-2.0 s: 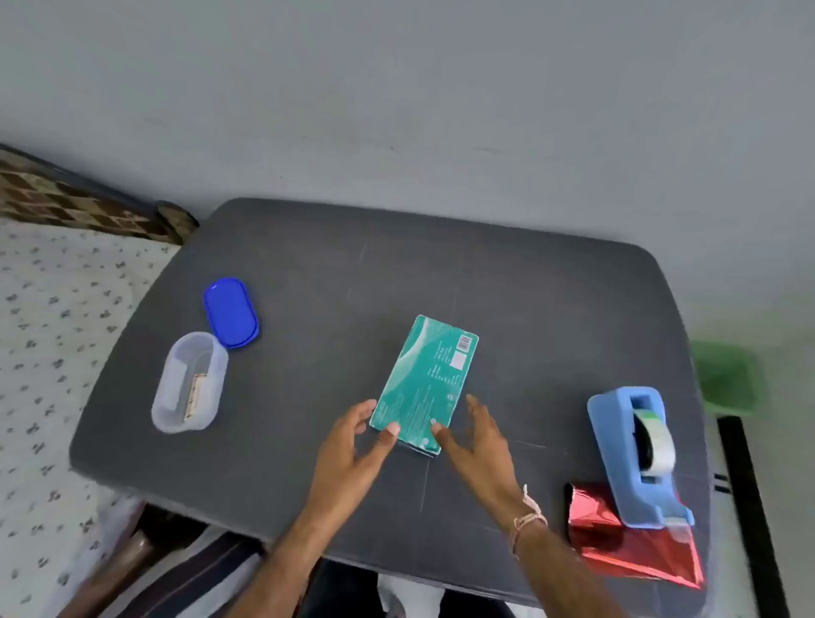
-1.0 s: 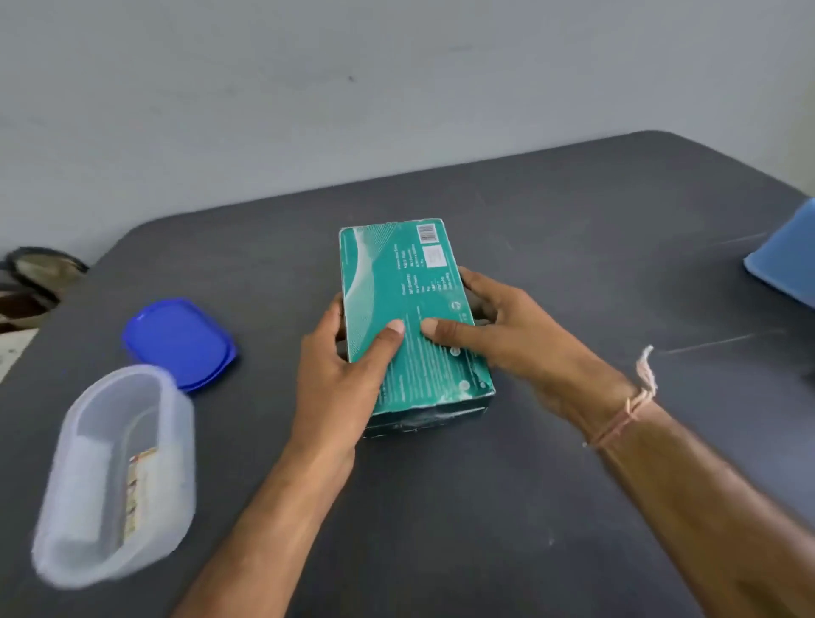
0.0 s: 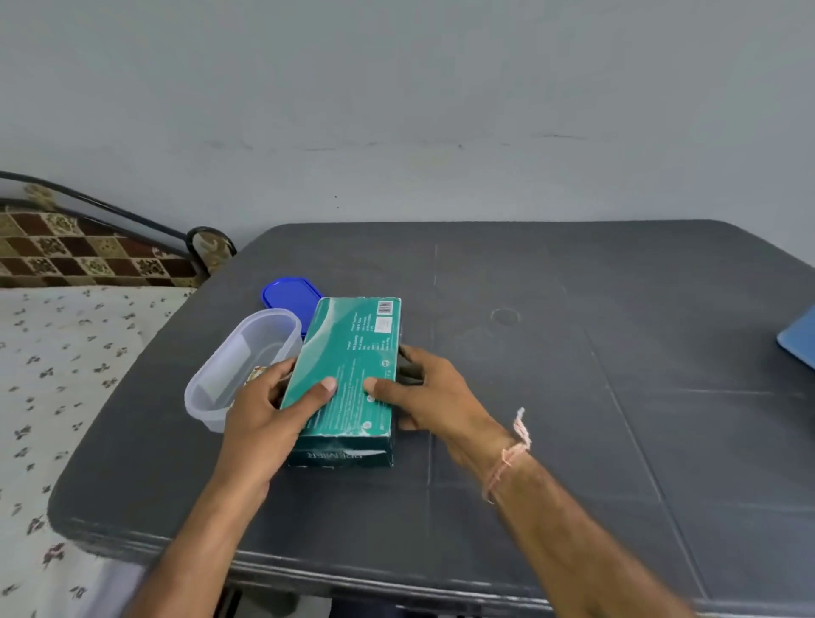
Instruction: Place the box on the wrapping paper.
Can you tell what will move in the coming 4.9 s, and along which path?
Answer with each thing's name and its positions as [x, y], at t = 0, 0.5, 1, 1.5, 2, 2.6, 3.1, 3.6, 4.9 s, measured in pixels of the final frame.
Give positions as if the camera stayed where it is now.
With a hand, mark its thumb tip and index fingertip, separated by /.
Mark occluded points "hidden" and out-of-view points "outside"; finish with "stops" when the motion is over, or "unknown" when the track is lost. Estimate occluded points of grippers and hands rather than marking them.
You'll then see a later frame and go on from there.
red and silver foil wrapping paper: outside outside outside outside [722, 396] [557, 394] [579, 364] [608, 345] [580, 451]
blue tape dispenser: [801, 338] [801, 338] [801, 338] outside outside outside stops
left hand: [332, 379]/[316, 357] [483, 402]/[454, 385] outside/[783, 421] outside [645, 375]/[634, 373] [505, 352]/[507, 349] [549, 287]/[512, 266] [716, 378]/[640, 409] [572, 307]/[580, 343]
right hand: [363, 385]/[373, 359] [554, 383]/[573, 343] outside outside outside [587, 382]/[589, 368] [652, 299]/[646, 323] [696, 277]/[676, 293] [564, 345]/[566, 339]

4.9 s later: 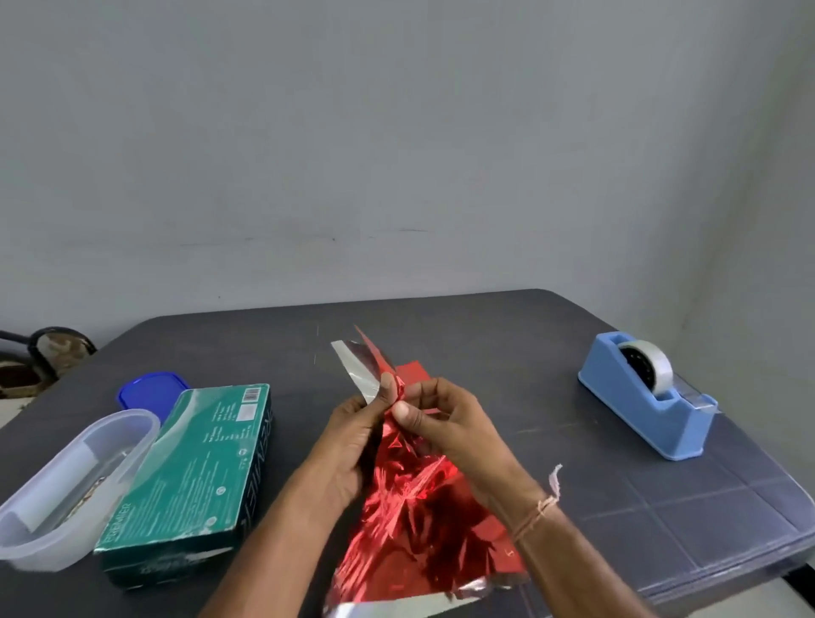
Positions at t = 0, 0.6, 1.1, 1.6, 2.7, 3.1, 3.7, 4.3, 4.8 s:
red and silver foil wrapping paper: [414, 503] [441, 408] [481, 422] [478, 420] [459, 470] [457, 485] [441, 523] [440, 521] [436, 511]
left hand: [398, 377]/[417, 405] [346, 352]/[281, 327] [441, 470]/[404, 412] [439, 435]/[397, 390] [394, 531]/[385, 496] [368, 555]/[362, 492] [353, 548]/[335, 544] [379, 500]/[352, 442] [234, 465]/[169, 435]
right hand: [393, 409]/[404, 403] [510, 362]/[482, 378] [590, 377]/[584, 385] [481, 434]/[483, 392] [431, 510]/[458, 448] [386, 536]/[401, 470] [416, 504]/[443, 462] [434, 491]/[452, 447] [298, 435]/[315, 467]

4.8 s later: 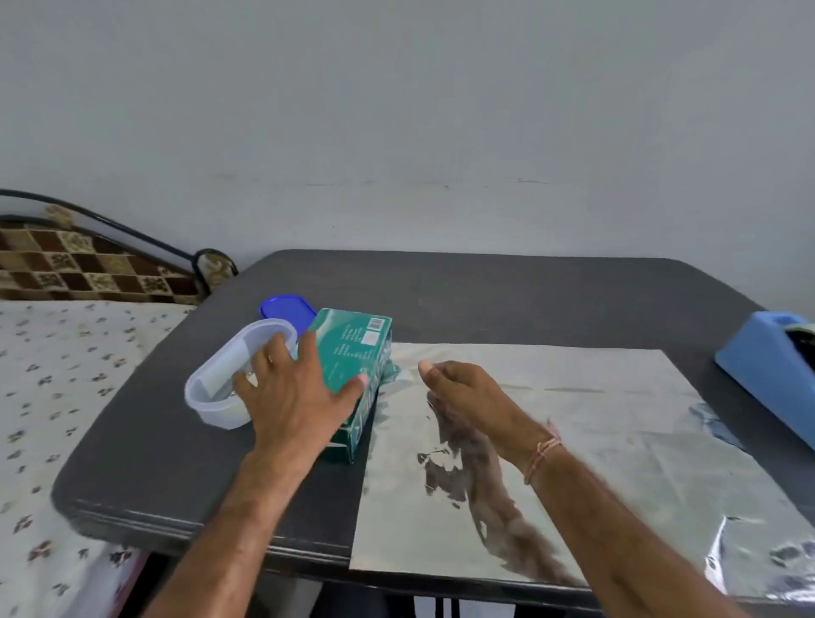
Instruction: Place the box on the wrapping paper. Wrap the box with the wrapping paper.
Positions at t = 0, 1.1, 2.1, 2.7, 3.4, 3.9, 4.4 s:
teal cardboard box: [344, 370] [545, 394] [520, 383] [524, 382] [538, 386] stops
red and silver foil wrapping paper: [548, 452] [546, 471] [491, 424] [491, 416] stops
left hand: [363, 375]/[311, 341] [413, 372]/[386, 359] [378, 338]/[360, 332] [439, 443]/[444, 403] [521, 405]/[488, 348] [511, 405]/[493, 347] [512, 409]/[489, 348]
right hand: [421, 358]/[429, 392] [566, 363]/[550, 392] [543, 355]/[530, 381] [551, 354]/[542, 375] [579, 378]/[564, 395] [574, 385]/[566, 404] [572, 384]/[565, 408]

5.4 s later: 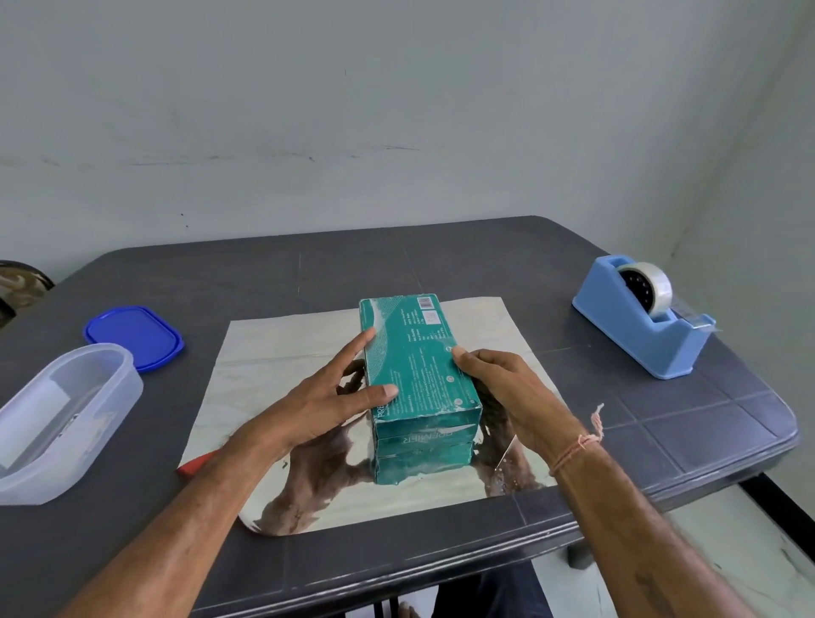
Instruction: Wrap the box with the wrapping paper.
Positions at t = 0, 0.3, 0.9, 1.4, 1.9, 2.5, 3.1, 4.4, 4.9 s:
red and silver foil wrapping paper: [372, 408] [372, 408] [372, 408] [372, 408] [372, 406] [372, 409] [367, 402] [393, 419] [385, 422]
left hand: [402, 389]/[369, 327] [397, 383]/[368, 323] [400, 391]/[370, 328] [397, 390]/[372, 331] [401, 391]/[372, 328] [395, 391]/[372, 328] [400, 391]/[373, 329] [415, 339]/[377, 333] [414, 338]/[377, 329]
right hand: [452, 351]/[448, 378] [453, 349]/[448, 374] [452, 350]/[447, 377] [507, 360]/[538, 349] [499, 359]/[521, 367] [486, 343]/[491, 345] [471, 325]/[463, 280] [474, 391]/[480, 377] [455, 433]/[454, 419]

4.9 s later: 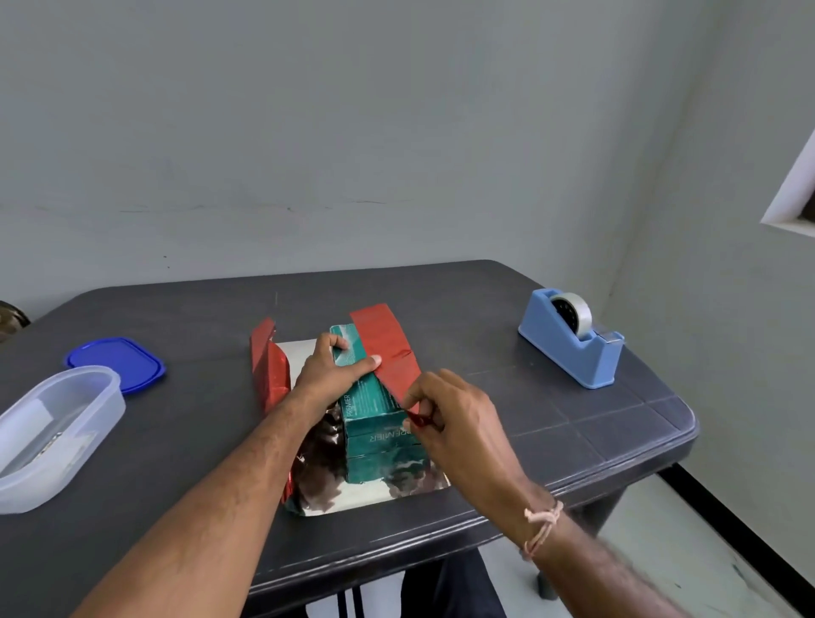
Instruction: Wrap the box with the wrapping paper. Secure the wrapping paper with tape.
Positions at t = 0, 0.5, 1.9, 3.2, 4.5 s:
blue tape dispenser: [570, 336] [570, 336] [570, 336] [570, 336] [524, 334]
left hand: [380, 356]/[348, 350] [379, 355]/[349, 349] [381, 355]/[358, 339] [388, 365]/[354, 331] [385, 364]/[354, 331]
right hand: [413, 425]/[410, 409] [397, 433]/[411, 394] [379, 388]/[394, 341] [373, 400]/[403, 345] [516, 351]/[552, 356]

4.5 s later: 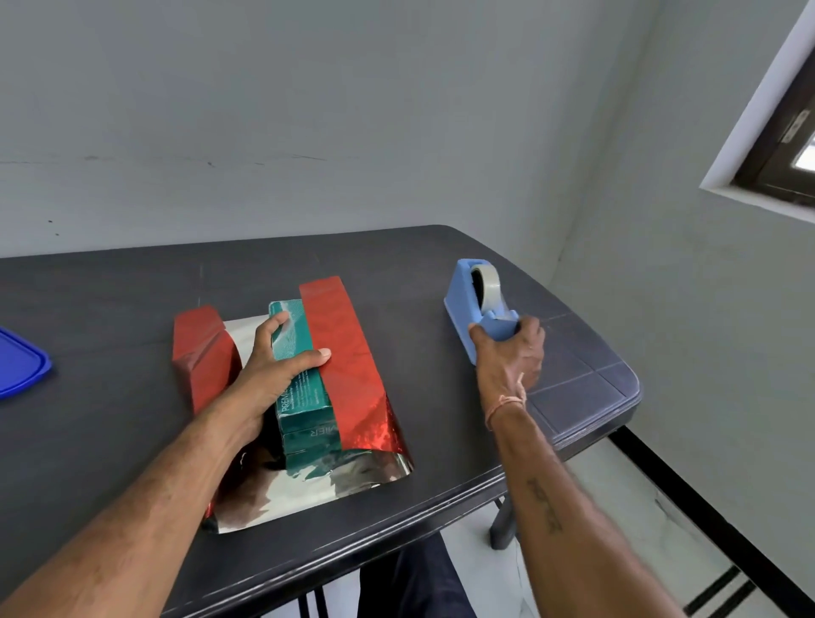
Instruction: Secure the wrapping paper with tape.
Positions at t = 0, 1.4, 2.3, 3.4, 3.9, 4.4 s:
blue tape dispenser: [479, 306] [429, 311] stops
piece of clear tape: hidden [449, 308] [453, 323] [428, 343] [323, 324] [308, 335]
right hand: [471, 324]/[508, 329] [453, 317]/[453, 325] [452, 327]/[447, 342] [428, 345]/[420, 360] [320, 319]/[330, 327] [304, 333]/[323, 334]

